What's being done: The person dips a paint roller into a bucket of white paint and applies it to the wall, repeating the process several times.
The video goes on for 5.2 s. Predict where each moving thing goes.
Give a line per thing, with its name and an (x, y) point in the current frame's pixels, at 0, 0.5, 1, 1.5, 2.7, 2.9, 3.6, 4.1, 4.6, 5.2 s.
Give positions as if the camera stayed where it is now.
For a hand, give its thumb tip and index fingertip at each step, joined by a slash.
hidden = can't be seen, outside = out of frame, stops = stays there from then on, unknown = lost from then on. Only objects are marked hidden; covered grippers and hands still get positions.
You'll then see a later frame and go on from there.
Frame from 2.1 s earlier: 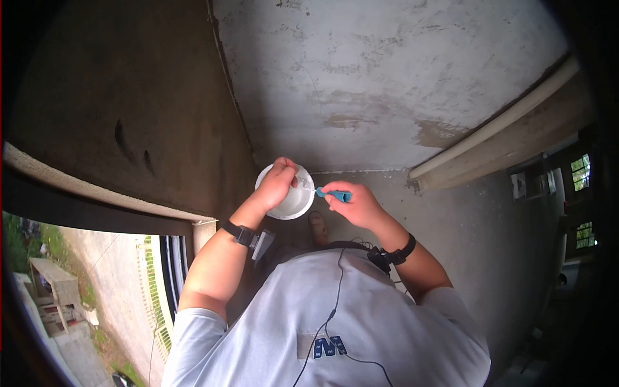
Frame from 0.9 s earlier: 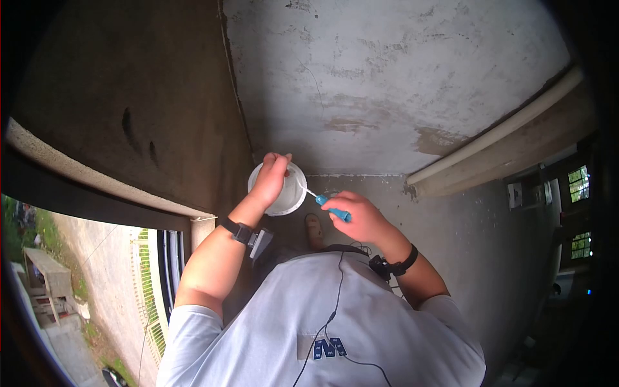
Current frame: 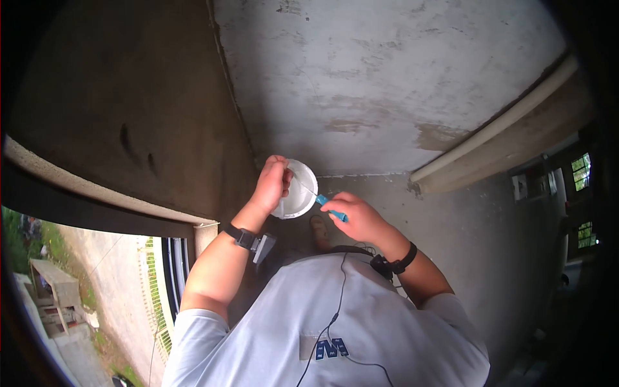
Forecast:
right hand: (334, 217)/(326, 209) (337, 220)/(330, 213) (334, 217)/(326, 209) (343, 224)/(336, 216) (340, 225)/(333, 217) (340, 223)/(334, 214) (345, 219)/(340, 208) (344, 224)/(339, 214) (343, 221)/(336, 212) (334, 218)/(328, 210)

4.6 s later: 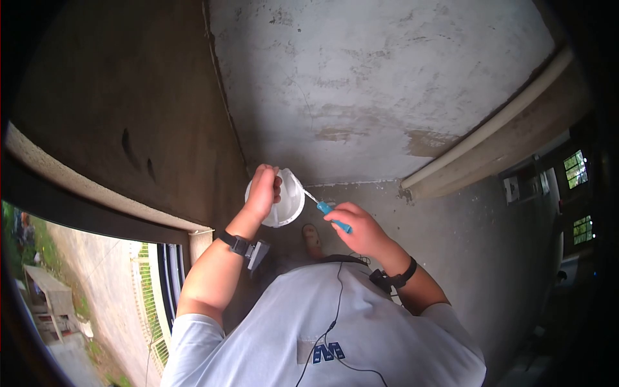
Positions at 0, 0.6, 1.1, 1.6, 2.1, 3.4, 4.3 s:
small white paint bucket: (275, 197) (277, 196) (271, 196) (271, 197) (273, 198) (272, 178) (274, 174)
mini paint roller with blue handle: (316, 201) (307, 200) (317, 197) (323, 205) (324, 214) (343, 115) (328, 119)
right hand: (337, 226)/(330, 218) (328, 223)/(321, 215) (342, 210)/(336, 203) (356, 218)/(346, 209) (350, 233)/(342, 230) (356, 127)/(353, 130) (338, 121)/(337, 124)

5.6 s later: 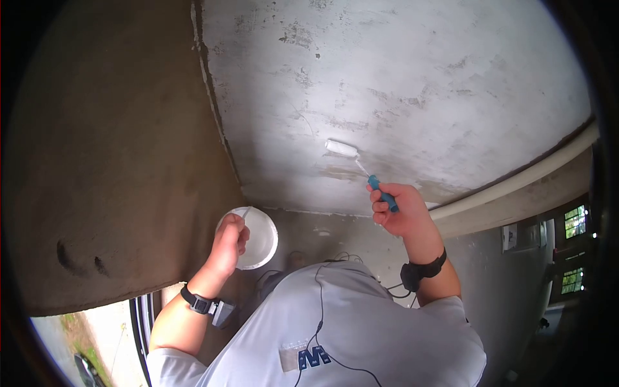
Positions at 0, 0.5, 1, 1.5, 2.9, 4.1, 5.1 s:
mini paint roller with blue handle: (365, 171) (356, 170) (331, 176) (335, 176) (349, 178) (341, 179) (365, 174)
right hand: (381, 186)/(372, 188) (367, 181)/(362, 181) (337, 180)/(337, 180) (347, 181)/(344, 182) (354, 179)/(356, 179) (348, 184)/(347, 185) (380, 181)/(374, 182)

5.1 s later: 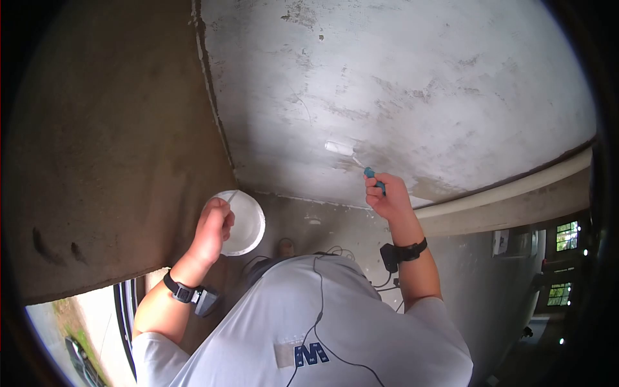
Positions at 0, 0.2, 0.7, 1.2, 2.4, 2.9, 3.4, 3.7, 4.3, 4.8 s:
small white paint bucket: (233, 223) (234, 224) (223, 218) (231, 225) (241, 229) (236, 224) (245, 225) (247, 223) (243, 221) (231, 217)
mini paint roller with blue handle: (362, 165) (341, 170) (333, 173) (318, 176) (294, 165) (298, 164) (354, 177) (379, 184) (349, 178) (287, 164)
right hand: (377, 174)/(370, 174) (349, 175)/(348, 174) (337, 186)/(337, 186) (340, 207)/(340, 196) (304, 183)/(300, 186) (299, 186)/(305, 192) (352, 198)/(355, 205) (372, 201)/(372, 208) (343, 202)/(348, 209) (292, 185)/(298, 190)

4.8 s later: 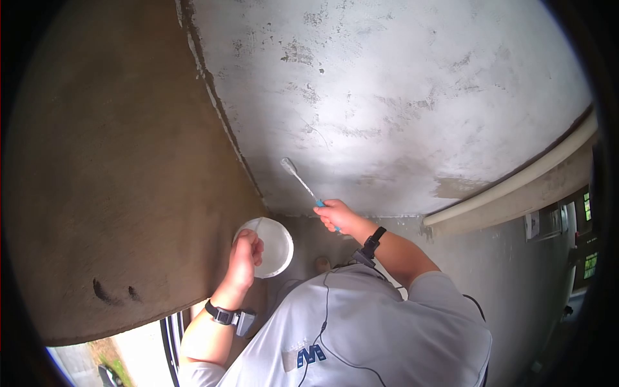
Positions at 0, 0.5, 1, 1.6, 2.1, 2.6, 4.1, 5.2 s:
small white paint bucket: (263, 248) (269, 251) (277, 251) (266, 244) (259, 239) (274, 251) (272, 250) (262, 268)
mini paint roller with blue handle: (309, 191) (357, 195) (403, 200) (346, 196) (315, 193) (375, 198) (340, 197) (380, 208)
left hand: (249, 234)/(254, 243) (250, 235)/(256, 244) (256, 236)/(261, 245) (258, 236)/(263, 244) (255, 233)/(260, 240) (260, 239)/(263, 249) (255, 235)/(262, 245) (264, 240)/(269, 247)
right hand: (316, 209)/(322, 213) (364, 214)/(368, 218) (398, 221)/(400, 223) (354, 218)/(358, 221) (324, 210)/(329, 212) (378, 219)/(382, 222) (343, 212)/(347, 219) (380, 239)/(382, 237)

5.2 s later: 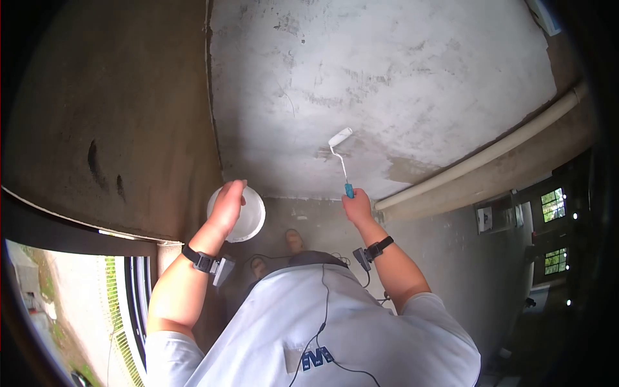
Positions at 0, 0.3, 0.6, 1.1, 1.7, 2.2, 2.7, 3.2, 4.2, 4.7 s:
small white paint bucket: (236, 213) (236, 206) (234, 207) (234, 204) (235, 207) (238, 203) (232, 192) (234, 195) (232, 202) (233, 202)
mini paint roller with blue handle: (343, 167) (347, 165) (355, 156) (340, 162) (350, 157) (346, 155) (335, 160) (333, 162) (342, 152) (336, 152)
right hand: (345, 197)/(347, 196) (360, 188)/(365, 186) (367, 178)/(369, 179) (348, 180)/(349, 181) (351, 173)/(352, 173) (349, 170)/(353, 169) (336, 167)/(341, 168) (336, 168)/(340, 168) (342, 171)/(345, 171) (336, 167)/(339, 167)

